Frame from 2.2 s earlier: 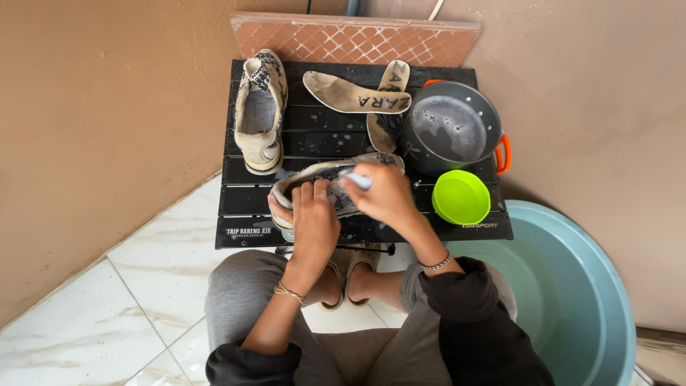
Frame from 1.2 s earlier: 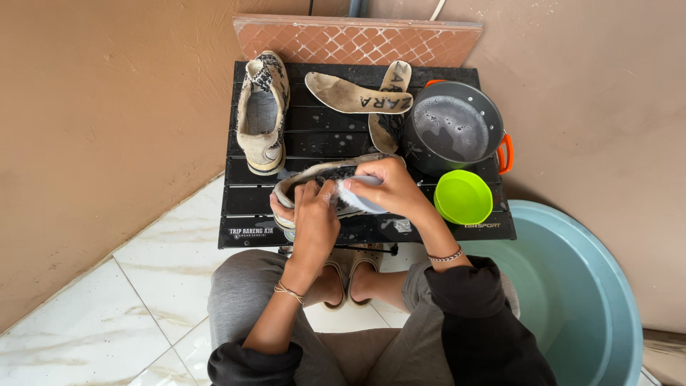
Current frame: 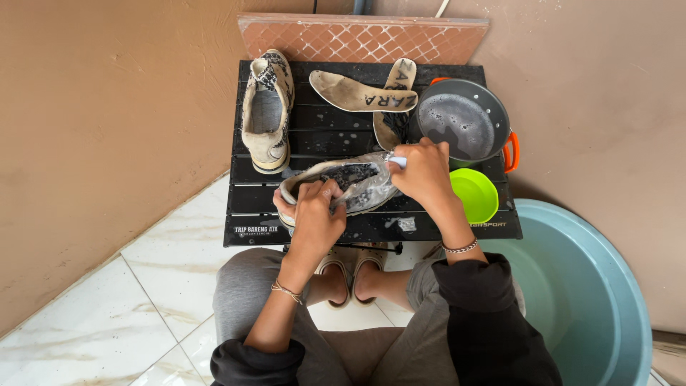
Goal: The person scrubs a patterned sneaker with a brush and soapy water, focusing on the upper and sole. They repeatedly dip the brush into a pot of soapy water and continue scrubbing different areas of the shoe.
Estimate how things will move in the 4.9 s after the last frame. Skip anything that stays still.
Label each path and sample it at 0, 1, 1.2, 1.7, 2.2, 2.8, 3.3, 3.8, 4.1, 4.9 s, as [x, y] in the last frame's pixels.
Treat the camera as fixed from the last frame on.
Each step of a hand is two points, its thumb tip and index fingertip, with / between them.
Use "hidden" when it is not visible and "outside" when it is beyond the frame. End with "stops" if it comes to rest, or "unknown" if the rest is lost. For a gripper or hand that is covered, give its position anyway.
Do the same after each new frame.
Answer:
beige patterned sneaker: [345, 188] [361, 178] [359, 178] [364, 173] [364, 173] [353, 173] [332, 174] [350, 167] [354, 167] [345, 163]
pale blue scrub brush: [396, 161] [458, 128] [449, 134] [372, 209] [376, 203] [359, 218] [375, 193] [375, 201] [383, 196] [386, 194]
left hand: [339, 202]/[337, 201] [336, 185]/[329, 165] [337, 197]/[297, 177] [347, 192]/[323, 192] [347, 189]/[321, 192] [339, 185]/[315, 189] [324, 184]/[289, 186] [360, 210]/[320, 175] [353, 235]/[318, 178] [358, 213]/[320, 183]
right hand: [390, 168]/[396, 164] [450, 131]/[459, 125] [440, 137]/[447, 132] [364, 215]/[361, 209] [370, 207]/[372, 202] [356, 238]/[357, 235] [368, 199]/[377, 200] [362, 200]/[370, 202] [375, 194]/[378, 191] [393, 191]/[399, 202]

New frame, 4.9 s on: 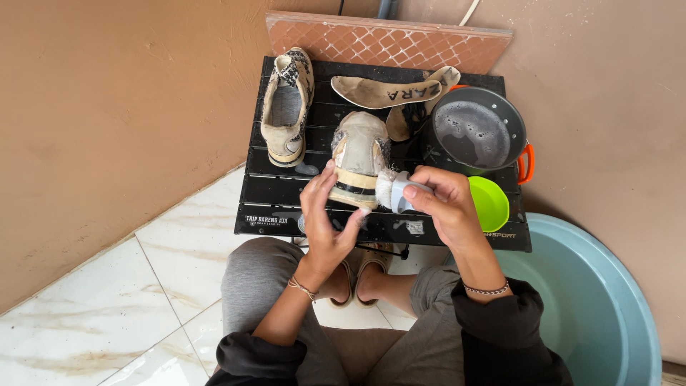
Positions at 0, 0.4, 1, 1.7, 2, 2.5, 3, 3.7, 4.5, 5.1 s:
pale blue scrub brush: [398, 192] [407, 192] [396, 211] [405, 201] [403, 201] [407, 207] [400, 208] [409, 199] [400, 205] [396, 196]
left hand: [369, 208]/[335, 176] [389, 206]/[352, 172] [378, 205]/[368, 175] [377, 203]/[353, 173] [381, 202]/[357, 174] [384, 203]/[372, 175] [384, 202]/[370, 172] [382, 200]/[363, 174] [389, 202]/[375, 177] [385, 194]/[361, 169]
right hand: [405, 189]/[410, 200] [411, 186]/[415, 198] [384, 214]/[394, 224] [393, 197]/[403, 212] [393, 198]/[405, 212] [395, 208]/[406, 218] [387, 210]/[402, 221] [398, 198]/[405, 210] [390, 202]/[403, 217] [381, 193]/[392, 209]

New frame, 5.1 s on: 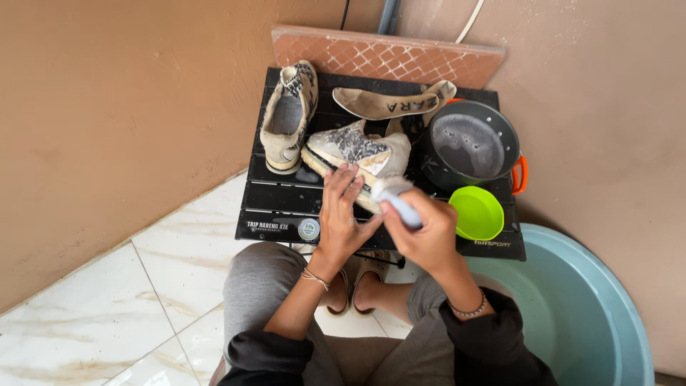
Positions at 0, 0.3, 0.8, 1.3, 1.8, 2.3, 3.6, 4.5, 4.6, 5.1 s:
beige patterned sneaker: [358, 158] [357, 156] [357, 157] [353, 157] [333, 147] [332, 162] [345, 173] [350, 170] stops
pale blue scrub brush: [397, 202] [405, 194] [404, 199] [392, 206] [418, 175] [458, 154] [364, 213] [367, 211] [377, 201] [370, 214]
left hand: [385, 200]/[363, 176] [382, 203]/[362, 176] [382, 200]/[362, 174] [382, 198]/[352, 172] [354, 178]/[300, 167] [353, 191]/[299, 163] [348, 199]/[321, 182] stops
right hand: [382, 199]/[392, 214] [395, 193]/[403, 205] [393, 198]/[406, 210] [381, 209]/[396, 222] [407, 177]/[418, 181] [453, 156]/[463, 156] [354, 232]/[365, 240] [356, 238]/[382, 243] [364, 215]/[381, 227] [359, 238]/[376, 243]

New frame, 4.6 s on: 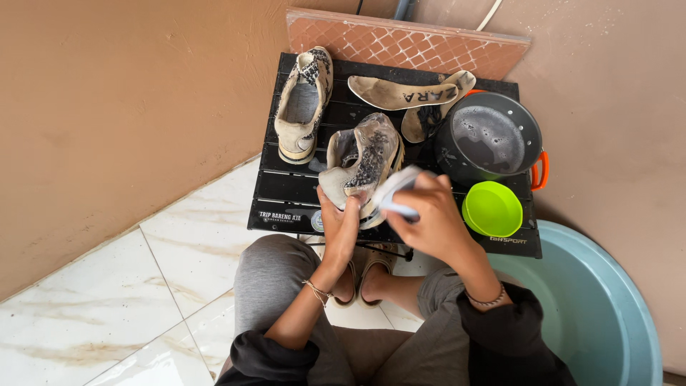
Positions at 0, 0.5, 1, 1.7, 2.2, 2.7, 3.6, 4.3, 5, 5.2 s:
pale blue scrub brush: [396, 195] [388, 209] [389, 214] [394, 208] [384, 226] [399, 201] [386, 214] [403, 191] [380, 202] [382, 211]
left hand: [362, 192]/[339, 177] [363, 192]/[338, 175] [367, 196]/[339, 174] [364, 194]/[338, 174] [363, 196]/[340, 176] [356, 191]/[335, 175] [349, 177]/[322, 172] [349, 182]/[324, 174] [346, 187]/[328, 177] [346, 188]/[331, 179]
right hand: [381, 210]/[399, 222] [376, 232]/[394, 238] [375, 217]/[395, 233] [385, 210]/[395, 221] [375, 235]/[390, 236] [383, 209]/[392, 217] [371, 218]/[384, 224] [402, 199]/[405, 190] [375, 204]/[375, 203] [375, 214]/[374, 210]

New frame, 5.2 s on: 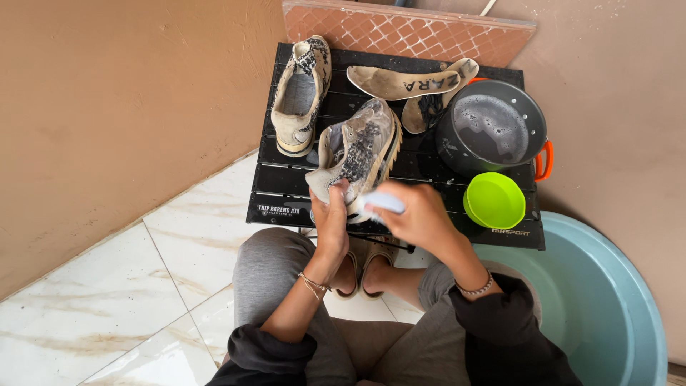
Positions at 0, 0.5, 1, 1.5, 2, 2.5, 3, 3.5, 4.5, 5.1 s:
pale blue scrub brush: [379, 204] [373, 205] [375, 194] [378, 191] [376, 201] [380, 181] [373, 207] [373, 188] [361, 208] [364, 198]
left hand: [344, 181]/[329, 171] [343, 183]/[325, 174] [342, 180]/[319, 174] [340, 184]/[318, 176] [338, 185]/[318, 178] [337, 185]/[318, 181] [329, 187]/[313, 188] [326, 192]/[305, 205] [317, 182]/[299, 203] [322, 186]/[301, 206]
right hand: [372, 207]/[371, 204] [365, 207]/[367, 208] [369, 193]/[373, 196] [374, 190]/[374, 191] [369, 203]/[368, 203] [376, 182]/[373, 181] [364, 208]/[364, 208] [366, 191]/[364, 191] [350, 214]/[357, 214] [356, 203]/[359, 206]

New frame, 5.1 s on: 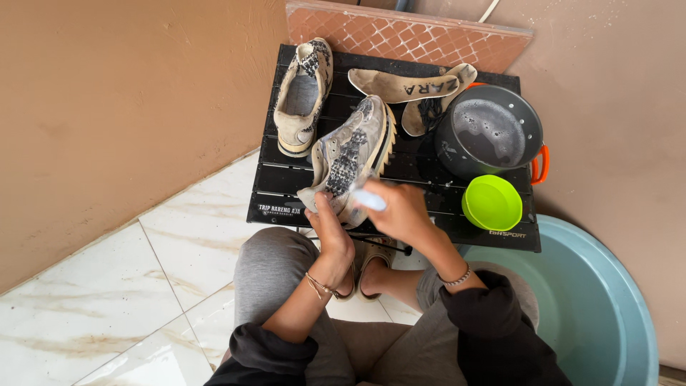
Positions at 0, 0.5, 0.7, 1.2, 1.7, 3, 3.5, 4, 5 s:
beige patterned sneaker: [350, 159] [349, 159] [346, 159] [350, 159] [346, 158] [344, 156] [346, 158] [345, 159] [339, 148]
pale blue scrub brush: [367, 198] [377, 187] [369, 204] [377, 175] [372, 182] [352, 212] [372, 170] [376, 175] [479, 131]
left hand: [325, 186]/[302, 207] [321, 181]/[299, 204] [310, 182]/[297, 205] [318, 181]/[299, 205] [312, 183]/[296, 205] [312, 186]/[301, 206] [316, 180]/[298, 202] [321, 183]/[304, 203] [345, 183]/[310, 155]
right hand: [359, 204]/[362, 207] [368, 189]/[371, 189] [359, 208]/[364, 207] [374, 180]/[374, 180] [367, 186]/[365, 185] [342, 215]/[338, 215] [360, 175]/[368, 170] [368, 175]/[372, 169] [471, 129]/[486, 125]

